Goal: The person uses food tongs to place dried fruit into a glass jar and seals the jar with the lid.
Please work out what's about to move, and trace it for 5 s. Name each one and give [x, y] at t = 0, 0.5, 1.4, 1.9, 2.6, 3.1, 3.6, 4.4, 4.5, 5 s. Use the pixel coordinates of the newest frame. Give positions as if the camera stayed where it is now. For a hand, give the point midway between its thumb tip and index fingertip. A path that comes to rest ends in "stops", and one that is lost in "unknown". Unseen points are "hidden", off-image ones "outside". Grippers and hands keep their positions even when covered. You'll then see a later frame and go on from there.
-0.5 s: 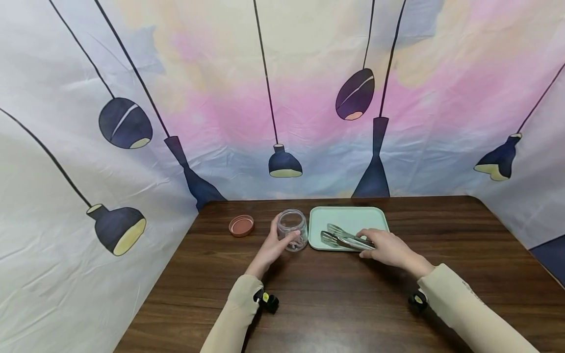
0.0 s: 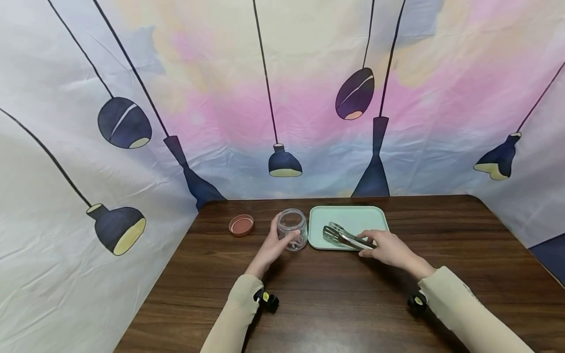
metal food tongs: [359, 242] [362, 243] [361, 244] [359, 247] [358, 244] [358, 247] [359, 238] [336, 221] stops
right hand: [351, 246] [354, 246] [354, 247] [351, 250] [351, 247] [352, 250] [352, 241] [324, 223] stops

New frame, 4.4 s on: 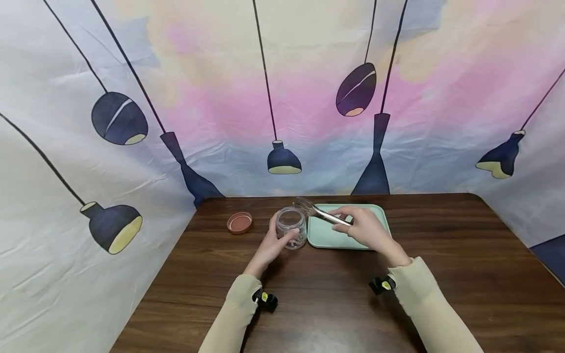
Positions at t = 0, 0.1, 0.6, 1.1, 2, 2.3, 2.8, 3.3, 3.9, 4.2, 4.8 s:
metal food tongs: [335, 220] [335, 219] [335, 220] [336, 221] [359, 206] [377, 202] [411, 208] [422, 217] [429, 224] [431, 228] [429, 230]
right hand: [324, 222] [323, 222] [322, 221] [323, 222] [349, 206] [369, 203] [404, 208] [416, 216] [422, 224] [427, 230] [427, 235]

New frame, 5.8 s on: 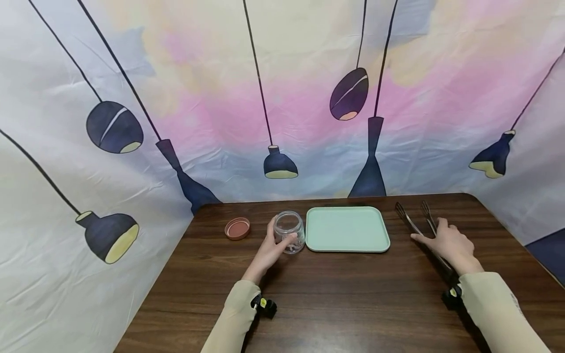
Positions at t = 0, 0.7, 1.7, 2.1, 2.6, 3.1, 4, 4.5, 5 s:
left hand: [278, 225] [278, 224] [277, 225] [277, 225] [276, 225] [275, 226] [270, 227] [269, 229] [254, 219]
right hand: [423, 230] [398, 208] [348, 208] [333, 210] [315, 219] [300, 228] [281, 225] stops

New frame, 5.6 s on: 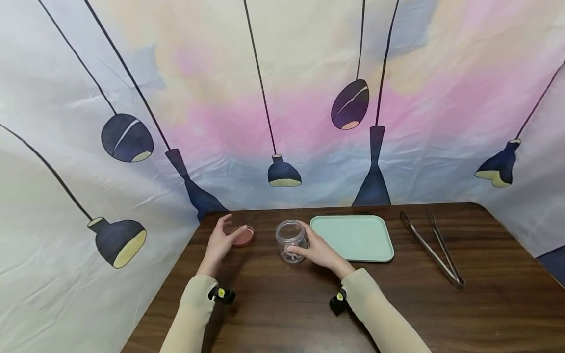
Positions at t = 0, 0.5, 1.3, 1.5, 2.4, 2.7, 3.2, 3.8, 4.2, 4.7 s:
reddish-brown jar lid: [243, 235] [241, 235] [243, 235] [243, 235] [259, 239] [261, 239] [260, 236] [262, 233] [263, 238] [263, 232]
left hand: [232, 220] [229, 230] [234, 236] [235, 236] [252, 238] [254, 238] [254, 235] [255, 232] [256, 236] [259, 230]

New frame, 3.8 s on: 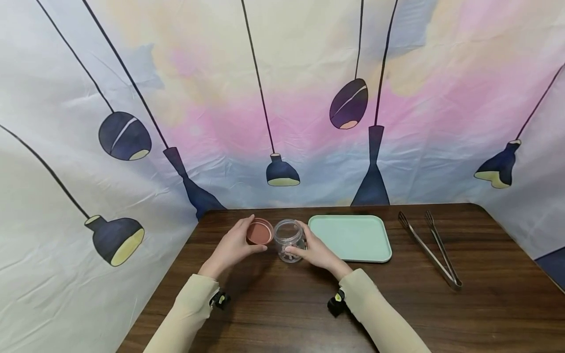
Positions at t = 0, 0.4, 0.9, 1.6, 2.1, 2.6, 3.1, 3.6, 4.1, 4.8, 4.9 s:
reddish-brown jar lid: [260, 232] [261, 237] [260, 232] [272, 225] [284, 226] stops
left hand: [252, 232] [254, 236] [256, 229] [269, 222] [285, 223] [290, 226] [291, 224] [292, 227] [284, 226] [277, 231] [277, 231]

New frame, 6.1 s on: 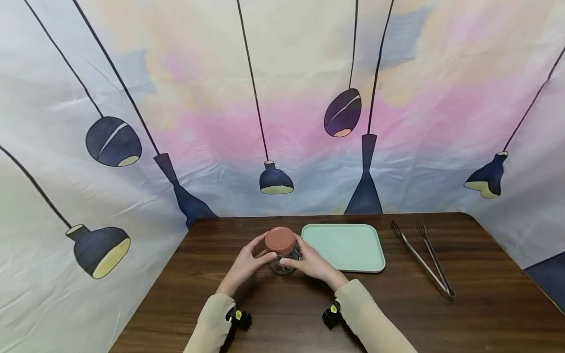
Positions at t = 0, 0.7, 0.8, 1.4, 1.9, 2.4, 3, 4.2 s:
clear glass jar: [283, 260] [284, 268] [285, 272] [285, 273] [285, 274] [289, 278] stops
reddish-brown jar lid: [280, 240] [279, 248] [280, 251] [281, 251] [281, 251] [285, 254] [286, 256] [285, 259]
left hand: [266, 243] [275, 250] [276, 253] [271, 254] [276, 251] [283, 257] [281, 252] [284, 256]
right hand: [277, 244] [277, 253] [278, 255] [279, 256] [278, 258] [281, 263] [280, 265] [276, 270]

